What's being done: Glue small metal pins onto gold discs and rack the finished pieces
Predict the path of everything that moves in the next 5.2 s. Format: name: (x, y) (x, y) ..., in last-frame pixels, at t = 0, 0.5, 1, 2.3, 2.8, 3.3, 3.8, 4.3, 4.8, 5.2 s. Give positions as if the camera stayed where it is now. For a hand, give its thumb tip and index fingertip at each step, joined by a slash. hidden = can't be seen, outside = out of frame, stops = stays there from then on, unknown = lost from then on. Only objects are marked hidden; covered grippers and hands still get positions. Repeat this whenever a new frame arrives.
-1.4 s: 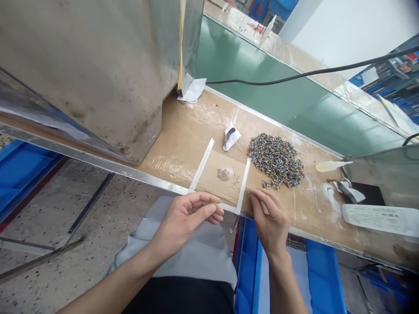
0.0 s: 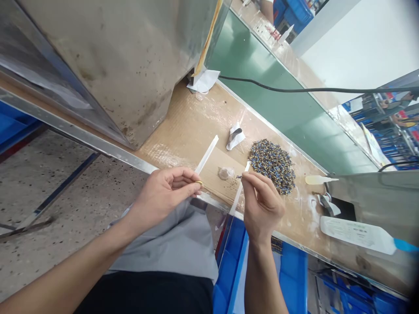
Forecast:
small blue and gold metal pin: (239, 177) (232, 173) (232, 171) (235, 192) (229, 202) (228, 204) (225, 203) (222, 204) (222, 206) (220, 208)
small gold disc: (200, 183) (194, 185) (194, 187) (209, 197) (215, 201) (218, 203) (217, 204) (216, 205) (216, 206) (215, 208)
left hand: (204, 185)/(201, 184) (198, 187)/(199, 185) (197, 185)/(196, 187) (215, 200)/(219, 191) (218, 205)/(226, 199) (225, 208)/(230, 198) (221, 210)/(230, 198) (221, 211)/(230, 198) (218, 211)/(232, 200) (216, 213)/(233, 201)
right hand: (246, 180)/(243, 176) (240, 174)/(234, 170) (240, 174)/(234, 169) (242, 193)/(241, 190) (235, 204)/(235, 201) (235, 208)/(235, 204) (231, 209)/(229, 205) (230, 210)/(226, 206) (229, 211)/(225, 208) (229, 214)/(224, 210)

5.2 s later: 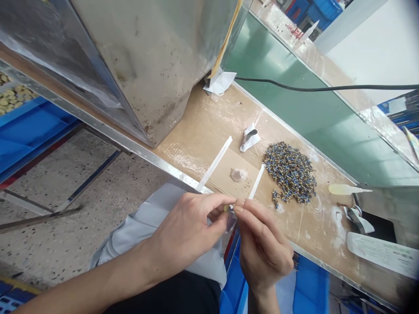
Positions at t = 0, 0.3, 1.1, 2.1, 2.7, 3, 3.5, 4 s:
small blue and gold metal pin: (232, 208) (230, 207) (233, 217) (236, 234) (260, 248) (267, 253) (273, 265) (255, 251)
small gold disc: (227, 208) (225, 209) (230, 213) (235, 223) (259, 237) (268, 245) (273, 261) (256, 247)
left hand: (227, 214)/(245, 203) (223, 213)/(244, 205) (226, 219)/(240, 222) (229, 223)/(235, 228) (253, 238)/(255, 246) (267, 250)/(256, 248) (276, 272)/(255, 259) (263, 270)/(248, 259)
right hand: (241, 216)/(236, 211) (239, 217)/(233, 212) (235, 229)/(234, 227) (240, 226)/(239, 224) (263, 240)/(263, 241) (277, 255)/(277, 250) (270, 261)/(268, 258) (256, 245)/(254, 246)

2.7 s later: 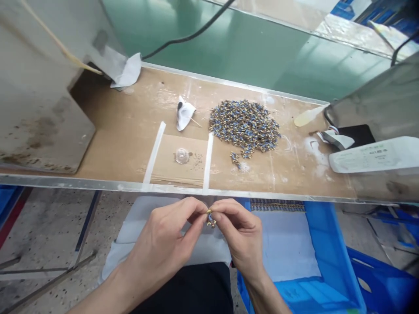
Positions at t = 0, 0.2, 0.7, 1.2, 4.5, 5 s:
small blue and gold metal pin: (211, 222) (225, 222) (272, 222) (257, 216) hidden hidden
small gold disc: (209, 211) (225, 213) (271, 218) (255, 213) hidden hidden
left hand: (202, 215)/(207, 221) (226, 218)/(220, 221) (249, 233)/(235, 229) (238, 236)/(229, 232) outside outside
right hand: (214, 212)/(211, 213) (233, 219)/(230, 215) (268, 220)/(266, 217) (254, 211)/(254, 212) unknown

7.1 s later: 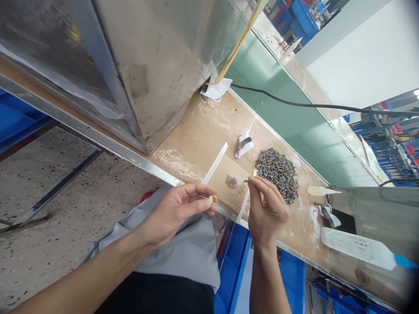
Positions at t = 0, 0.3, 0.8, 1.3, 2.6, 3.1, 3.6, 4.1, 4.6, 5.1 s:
small blue and gold metal pin: (245, 181) (246, 180) (247, 179) (243, 211) (240, 218) (237, 224) (237, 230) (246, 241) (257, 258) hidden
small gold disc: (211, 199) (212, 200) (212, 200) (231, 210) (236, 216) (241, 220) (235, 222) (245, 230) hidden hidden
left hand: (215, 202)/(215, 194) (216, 202)/(216, 195) (216, 200)/(216, 195) (233, 212)/(232, 204) (242, 221)/(241, 211) (244, 224)/(243, 221) (236, 223)/(234, 205) (239, 230)/(247, 216) (257, 252)/(243, 229) (259, 255)/(244, 236)
right hand: (253, 183)/(250, 179) (254, 180)/(250, 177) (255, 179)/(251, 175) (249, 215)/(249, 214) (246, 224)/(249, 221) (236, 235)/(242, 236) (243, 241)/(251, 236) (249, 233)/(253, 235) (255, 255)/(256, 254) (255, 250)/(249, 251)

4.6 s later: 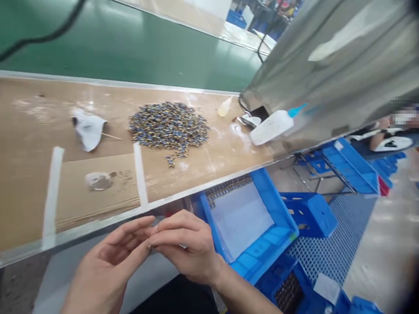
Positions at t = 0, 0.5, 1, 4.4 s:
left hand: (157, 237)/(148, 222) (170, 233)/(165, 221) (164, 231)/(162, 223) unknown
right hand: (150, 246)/(146, 246) (222, 200)/(222, 203) (219, 200)/(219, 202) (148, 181)/(144, 182)

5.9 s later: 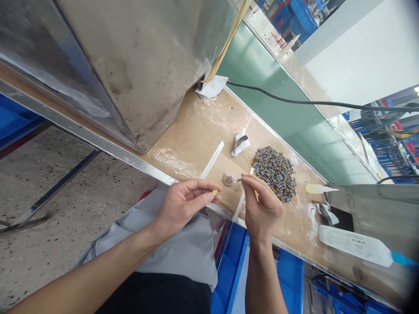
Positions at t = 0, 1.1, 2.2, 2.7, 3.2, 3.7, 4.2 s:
small blue and gold metal pin: (238, 180) (242, 178) (239, 210) (238, 210) (239, 213) (240, 220) (238, 222)
small gold disc: (215, 193) (215, 192) (232, 208) (233, 209) (233, 211) (237, 216) (238, 217)
left hand: (219, 194)/(220, 188) (219, 193)/(220, 189) (237, 210)/(236, 202) (237, 211)/(236, 203) (237, 214)/(237, 206) (245, 222)/(244, 214) (240, 221)/(244, 217)
right hand: (248, 182)/(241, 179) (250, 179)/(245, 176) (245, 213)/(246, 213) (245, 213)/(246, 213) (244, 216)/(246, 216) (238, 230)/(247, 231) (235, 235)/(242, 237)

